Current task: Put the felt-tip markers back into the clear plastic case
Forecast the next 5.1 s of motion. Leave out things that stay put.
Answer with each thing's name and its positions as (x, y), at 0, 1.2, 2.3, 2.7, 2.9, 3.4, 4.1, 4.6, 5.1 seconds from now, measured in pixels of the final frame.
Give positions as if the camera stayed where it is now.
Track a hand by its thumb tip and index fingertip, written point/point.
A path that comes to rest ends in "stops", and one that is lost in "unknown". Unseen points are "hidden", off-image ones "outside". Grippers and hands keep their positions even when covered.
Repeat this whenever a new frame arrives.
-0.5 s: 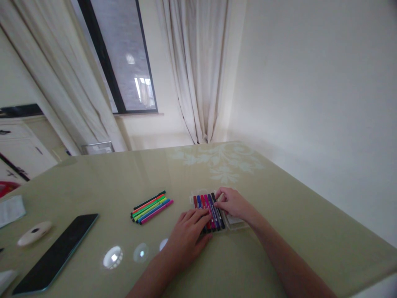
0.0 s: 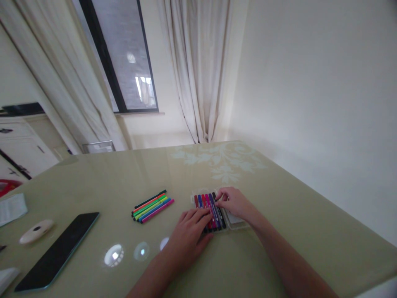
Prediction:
clear plastic marker case: (220, 211) (205, 206) stops
pink marker: (159, 211) (159, 211) (184, 211) (203, 214) (209, 217) (236, 251) (207, 214) (215, 216) (211, 212)
black marker: (220, 210) (205, 204) stops
left hand: (209, 235)/(215, 215) (205, 226)/(212, 211) (182, 194)/(181, 191) (196, 201)/(194, 196) (200, 205)/(198, 199) (233, 268)/(235, 252) (202, 213)/(201, 214) (202, 216)/(203, 207) (202, 211)/(203, 209)
right hand: (217, 204)/(216, 201) (209, 206)/(200, 202) (209, 193)/(204, 193) (200, 208)/(202, 207) (204, 199)/(206, 198) (204, 196)/(205, 199) (201, 205)/(203, 212) (209, 195)/(209, 195) (205, 197)/(207, 205)

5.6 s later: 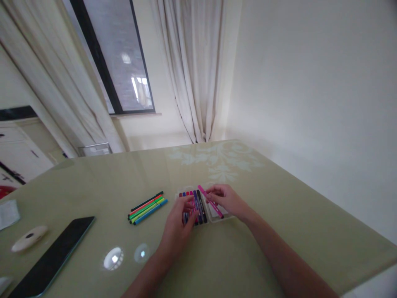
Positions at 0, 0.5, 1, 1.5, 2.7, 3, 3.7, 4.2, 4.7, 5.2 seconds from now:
light blue marker: (151, 212) (151, 212) (151, 212) (160, 205) (205, 200) (212, 202) (211, 204) (212, 208) stops
neon yellow marker: (148, 210) (148, 210) (148, 210) (148, 210) (148, 210) (148, 210) (148, 210) (160, 205) (192, 214) (198, 213)
left hand: (197, 211)/(196, 198) (207, 228)/(217, 217) (208, 230)/(219, 218) (160, 205)/(159, 201) (194, 207)/(191, 193) (205, 227)/(213, 212) (208, 228)/(214, 212) (159, 205)/(158, 205) (187, 199)/(187, 193) (192, 202)/(187, 203)
right hand: (205, 196)/(205, 196) (205, 197)/(206, 197) (206, 198)/(208, 201) (208, 191)/(209, 196) (203, 197)/(205, 195) (210, 197)/(212, 196) (209, 200)/(210, 200) (211, 191)/(211, 195) (200, 196)/(202, 204) (194, 214)/(196, 211)

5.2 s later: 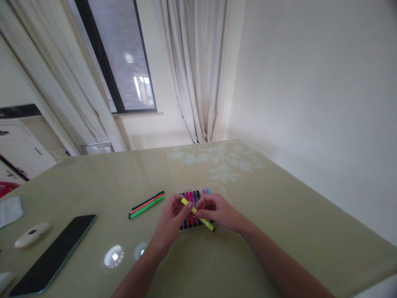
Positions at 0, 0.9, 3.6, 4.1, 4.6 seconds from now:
neon yellow marker: (198, 214) (215, 207) stops
left hand: (193, 202)/(188, 203) (207, 230)/(213, 215) unknown
right hand: (195, 214)/(197, 211) (212, 203)/(214, 205) (229, 201)/(228, 211) (239, 213)/(238, 226) (237, 212)/(237, 223)

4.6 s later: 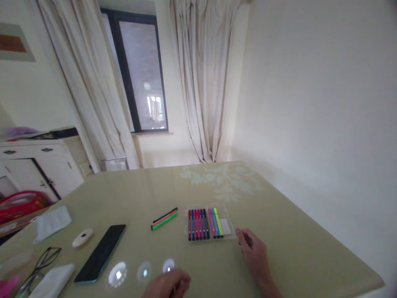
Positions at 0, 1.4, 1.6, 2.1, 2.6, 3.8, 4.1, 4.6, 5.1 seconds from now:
bright green marker: (165, 221) (211, 212) (211, 217) (223, 220) (222, 221) stops
orange marker: (164, 219) (164, 219) (164, 219) (164, 219) (164, 219) (201, 223) (200, 223) (201, 222) (227, 211)
left hand: (186, 255)/(185, 249) (211, 220)/(212, 214) (212, 223)/(212, 216) (218, 240)/(220, 227) (217, 238)/(225, 228) (200, 227)/(204, 218) (200, 228)/(201, 221) (199, 229)/(202, 224) (204, 243)/(207, 223)
right hand: (237, 228)/(238, 239) (214, 209)/(213, 215) (214, 210)/(213, 215) (221, 212)/(219, 210) (220, 217)/(221, 219) (203, 220)/(204, 226) (203, 220)/(202, 222) (206, 217)/(204, 212) (227, 202)/(224, 201)

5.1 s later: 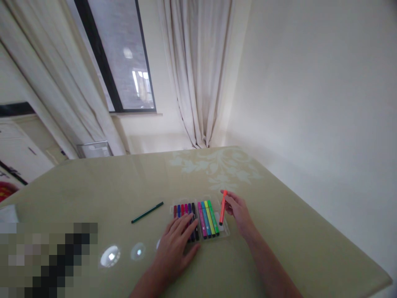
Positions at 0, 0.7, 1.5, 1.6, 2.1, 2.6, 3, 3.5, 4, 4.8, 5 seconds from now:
orange marker: (223, 208) (219, 216) (217, 215) (217, 216) (218, 217) (218, 217) (218, 217) (218, 217) (210, 210) stops
dark green marker: (148, 213) (148, 213) (148, 213) (148, 213) (148, 213) (148, 213) (148, 213) (148, 213) (151, 210) (198, 219) (198, 218)
left hand: (195, 242)/(199, 221) (195, 241)/(198, 221) (194, 241)/(198, 221) (194, 241)/(198, 221) (195, 242)/(198, 221) (195, 241)/(198, 221) (195, 241)/(198, 221) (195, 241)/(199, 222) (145, 212)/(146, 212) (195, 231)/(197, 221) (192, 231)/(196, 222)
right hand: (222, 196)/(218, 194) (215, 205)/(214, 200) (214, 207)/(213, 206) (215, 207)/(214, 207) (215, 208)/(214, 208) (217, 210)/(216, 214) (218, 213)/(216, 216) (218, 214)/(216, 216) (214, 206)/(211, 208) (201, 210)/(200, 215) (203, 209)/(201, 209)

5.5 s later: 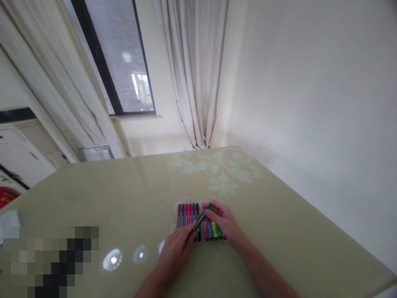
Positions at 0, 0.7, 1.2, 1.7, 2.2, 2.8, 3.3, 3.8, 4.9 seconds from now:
clear plastic marker case: (202, 222) (192, 215) (192, 212) (192, 213) (192, 210) (192, 208) (186, 208) (184, 207) (182, 207)
dark green marker: (200, 221) (223, 213) (215, 214) (215, 226) (203, 250) (203, 250) (203, 250) hidden hidden
left hand: (193, 235)/(198, 223) (191, 234)/(193, 215) (189, 230)/(192, 212) (191, 229)/(191, 212) (174, 215)/(168, 208) (176, 213)/(171, 204) (184, 218)/(178, 200) (181, 218)/(181, 200) (181, 214)/(179, 201)
right hand: (205, 211)/(203, 208) (217, 200)/(218, 201) (210, 198)/(210, 197) (212, 199)/(210, 198) (214, 199)/(211, 196) (215, 199)/(210, 196) (207, 210)/(199, 198) (199, 219)/(192, 197) (189, 225)/(178, 207)

